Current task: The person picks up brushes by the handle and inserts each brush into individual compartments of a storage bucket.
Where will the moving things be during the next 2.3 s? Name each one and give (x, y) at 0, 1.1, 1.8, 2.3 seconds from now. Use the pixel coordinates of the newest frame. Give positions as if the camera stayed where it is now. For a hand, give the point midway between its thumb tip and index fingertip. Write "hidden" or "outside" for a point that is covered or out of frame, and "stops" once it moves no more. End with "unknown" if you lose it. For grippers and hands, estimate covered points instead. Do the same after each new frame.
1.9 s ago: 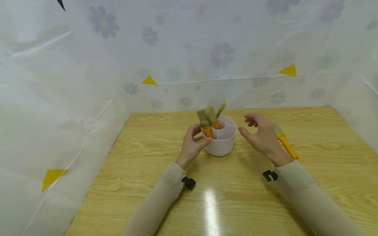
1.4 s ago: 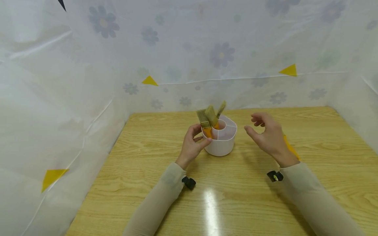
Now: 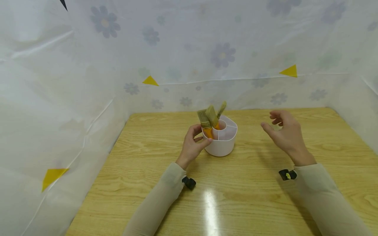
right hand: (268, 118) (278, 120) (279, 122) unknown

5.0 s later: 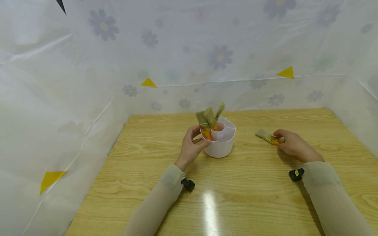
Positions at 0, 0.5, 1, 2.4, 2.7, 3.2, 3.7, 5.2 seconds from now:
paintbrush with orange handle: (277, 142) (277, 141) (277, 141) (277, 142) (277, 142) (276, 141) (275, 141) (271, 134)
right hand: (277, 140) (271, 139) (271, 139) (272, 140) (272, 140) (271, 139) (271, 139) (268, 132)

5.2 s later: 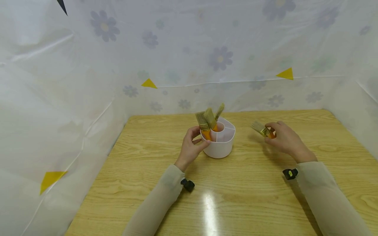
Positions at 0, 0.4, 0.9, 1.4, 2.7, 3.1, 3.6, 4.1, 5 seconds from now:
paintbrush with orange handle: (270, 135) (270, 134) (268, 133) (267, 133) (263, 134) (261, 133) (259, 133) (256, 132) (248, 125)
right hand: (267, 132) (266, 131) (265, 130) (263, 129) (258, 129) (256, 130) (254, 130) (251, 128) (245, 122)

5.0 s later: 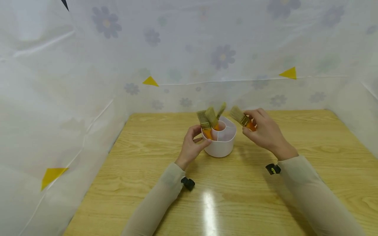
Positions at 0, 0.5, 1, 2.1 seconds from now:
paintbrush with orange handle: (249, 125) (245, 123) (242, 121) hidden
right hand: (246, 121) (242, 118) (238, 117) unknown

